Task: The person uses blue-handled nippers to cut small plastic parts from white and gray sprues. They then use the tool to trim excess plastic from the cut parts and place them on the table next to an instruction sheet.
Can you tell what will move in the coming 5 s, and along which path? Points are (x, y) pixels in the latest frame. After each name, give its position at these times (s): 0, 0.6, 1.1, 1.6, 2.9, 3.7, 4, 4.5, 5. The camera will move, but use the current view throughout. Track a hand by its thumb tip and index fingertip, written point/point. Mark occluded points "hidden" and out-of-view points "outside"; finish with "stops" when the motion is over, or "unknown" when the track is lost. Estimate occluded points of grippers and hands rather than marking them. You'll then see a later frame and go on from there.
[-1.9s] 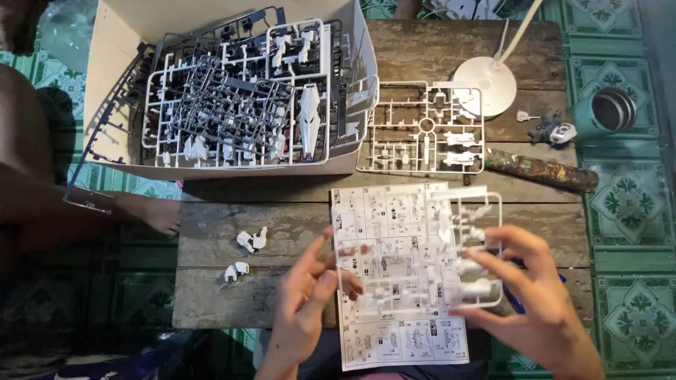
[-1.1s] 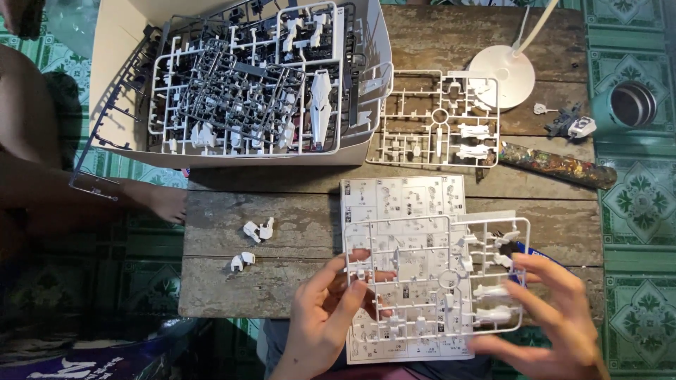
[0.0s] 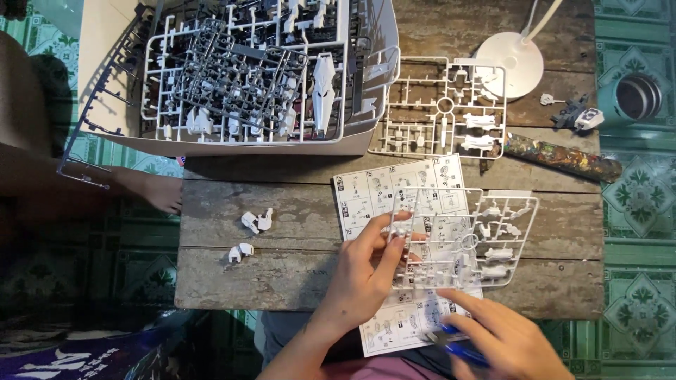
white plastic sprue: (461, 239) (416, 239) (445, 241) (445, 241) (448, 246) (453, 242) (452, 242) stops
blue-handled nippers: (456, 343) (463, 343) (430, 290) (419, 274) (419, 270) (419, 271) (410, 274) (418, 270) (420, 283)
small white plastic part: hidden hidden (384, 251) (387, 250) (388, 252) (394, 262) (392, 260) stops
left hand: (401, 240)/(411, 216) (355, 257)/(363, 254) (385, 259)/(383, 249) (387, 260)/(389, 254) (390, 262)/(387, 249) (392, 272)/(393, 257) (392, 271)/(389, 253) (390, 269)/(389, 255) (390, 268)/(388, 259)
right hand: (452, 348)/(445, 318) (466, 355)/(455, 321) (425, 304)/(417, 318) (419, 283)/(408, 306) (422, 283)/(422, 311) (423, 294)/(430, 328) (420, 289)/(428, 325) (421, 288)/(421, 317) (420, 285)/(419, 315)

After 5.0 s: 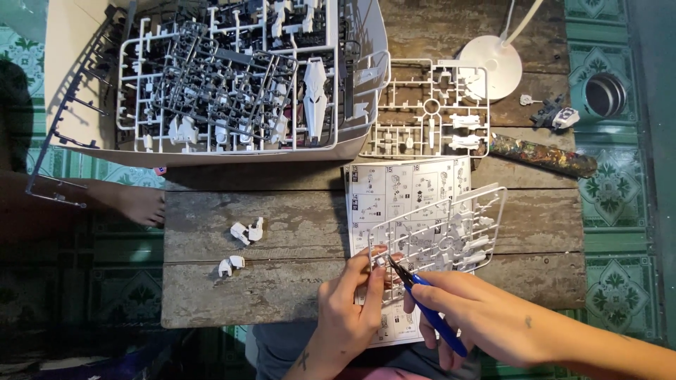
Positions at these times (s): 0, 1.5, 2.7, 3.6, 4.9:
white plastic sprue: (437, 239) (428, 295) (400, 310) (392, 295) (380, 282)
blue-handled nippers: (425, 296) (447, 236) (465, 272) (442, 243) (453, 223)
left hand: (381, 272)/(378, 263) (363, 258)/(372, 244) (421, 273)/(414, 249) (416, 242)/(407, 228) (395, 227)/(393, 224)
right hand: (411, 288)/(412, 317) (430, 249)/(411, 205) (454, 289)/(452, 232) (433, 255)/(466, 258) (424, 243)/(421, 232)

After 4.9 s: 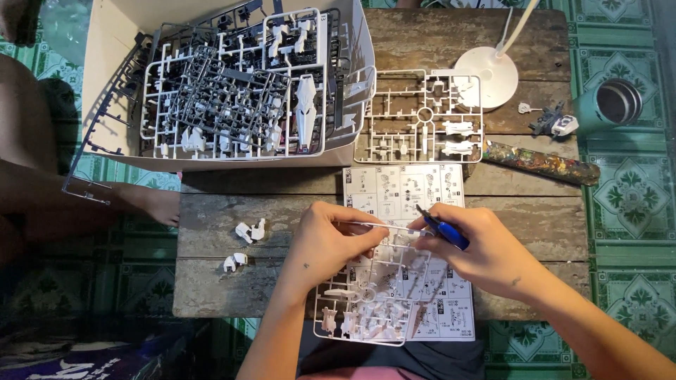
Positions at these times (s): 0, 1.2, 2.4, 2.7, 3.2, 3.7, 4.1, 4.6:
white plastic sprue: (372, 283) (390, 299) (409, 317) (416, 306) (478, 106) (428, 108) stops
blue-handled nippers: (446, 229) (461, 202) (453, 213) (484, 189) (605, 131) (526, 181) (433, 299) (439, 322)
small white plastic part: hidden hidden (378, 257) (375, 246) (370, 225) (367, 259) (387, 289) (403, 304)
left hand: (386, 231)/(385, 229) (393, 240)/(399, 229) (382, 243)/(404, 260) (379, 236)/(378, 262) (370, 235)/(372, 220) (370, 261)/(370, 255) (387, 293)/(384, 283) (398, 311)/(399, 303)
right hand: (417, 248)/(415, 237) (423, 226)/(425, 221) (425, 233)/(421, 237) (455, 213)/(447, 211) (561, 127)/(572, 114) (510, 190)/(493, 174) (417, 296)/(413, 264) (412, 304)/(411, 299)

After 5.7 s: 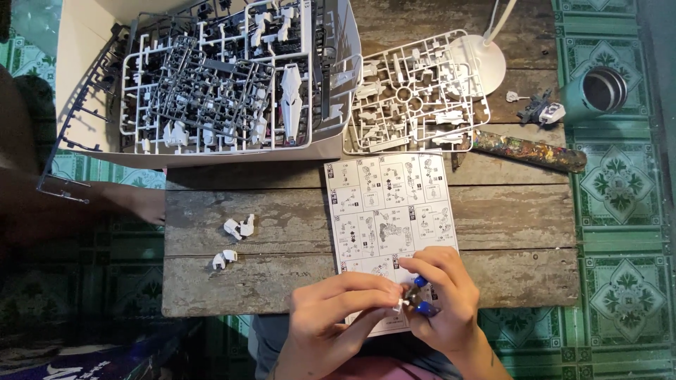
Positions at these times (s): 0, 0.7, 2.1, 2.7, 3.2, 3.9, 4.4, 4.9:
blue-handled nippers: (419, 297) (425, 297) (426, 307) (422, 310) (424, 308) (426, 310) (582, 295) (465, 283)
small white plastic part: (400, 304) (411, 308) (398, 318) (396, 317) (400, 317) (403, 313) (377, 296) (365, 290)
left hand: (390, 308)/(396, 300) (399, 311)/(404, 305) (413, 338)/(395, 310) (411, 331)/(392, 308) (411, 327)/(396, 310) (400, 320)/(395, 312) (378, 298)/(380, 288) (369, 297)/(362, 289)
right hand: (407, 284)/(405, 263) (410, 279)/(409, 257) (408, 293)/(406, 267) (403, 312)/(407, 266) (410, 310)/(413, 262) (403, 298)/(412, 267) (558, 276)/(545, 270) (458, 279)/(453, 254)

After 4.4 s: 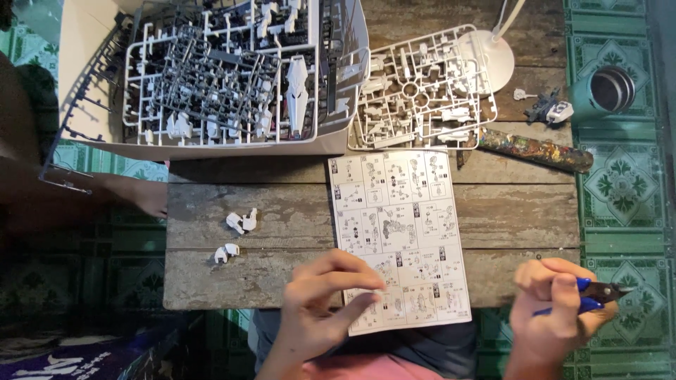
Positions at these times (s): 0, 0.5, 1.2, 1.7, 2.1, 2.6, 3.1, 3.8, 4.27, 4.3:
blue-handled nippers: (584, 296) (466, 281) (493, 252) (486, 209) (504, 214) stops
small white plastic part: (378, 292) (366, 287) (343, 272) hidden hidden hidden hidden hidden (325, 229) (325, 228)
small gray sprue: (217, 83) (217, 83) (217, 83) (217, 83) (217, 83) (196, 83) (391, 206) (409, 257) (402, 252) (402, 252)
left hand: (379, 294)/(381, 285) (369, 293)/(363, 285) (339, 276)/(338, 267) (345, 246)/(341, 244) (345, 244)/(340, 232) (346, 244)/(344, 236) (342, 244)/(337, 235) (325, 234)/(323, 225) (336, 250)/(341, 230) (338, 254)/(344, 231)
right hand: (561, 276)/(547, 270) (459, 277)/(455, 252) (489, 258)/(503, 233) (481, 223)/(501, 191) (401, 186)/(403, 163) (240, 128)/(258, 76) (438, 257)/(435, 213) (445, 300)/(441, 261) (437, 294)/(442, 255) (438, 293)/(444, 254)

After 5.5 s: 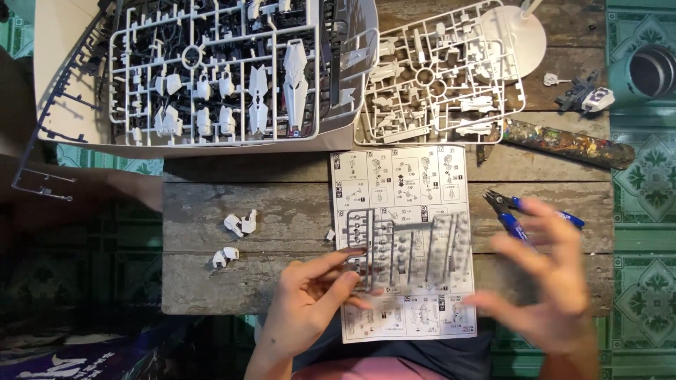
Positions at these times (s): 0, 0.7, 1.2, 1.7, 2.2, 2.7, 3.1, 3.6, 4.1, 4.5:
blue-handled nippers: (523, 215) (569, 229) (428, 306) (429, 304) (431, 302) (431, 301) (423, 306) (486, 289) (458, 270) (461, 280)
small gray sprue: (409, 253) (422, 235) (435, 240) (441, 243) (438, 244) (440, 247) (437, 245) (406, 280) (387, 287) (389, 285)
left hand: (355, 277)/(365, 257) (373, 270)/(376, 255) (381, 264)/(387, 259) (384, 265)/(385, 265) (383, 266)/(385, 265) (383, 264)/(387, 263) (379, 259)/(382, 261) (368, 255)/(384, 254) (394, 268)/(387, 264) (398, 266)/(393, 262)
right hand: (468, 302)/(496, 240) (566, 262)/(572, 204) (425, 309)/(418, 332) (424, 303)/(423, 333) (431, 299)/(411, 311) (427, 294)/(433, 331) (422, 311)/(413, 345) (470, 311)/(455, 275) (453, 283)/(428, 263) (445, 295)/(429, 273)

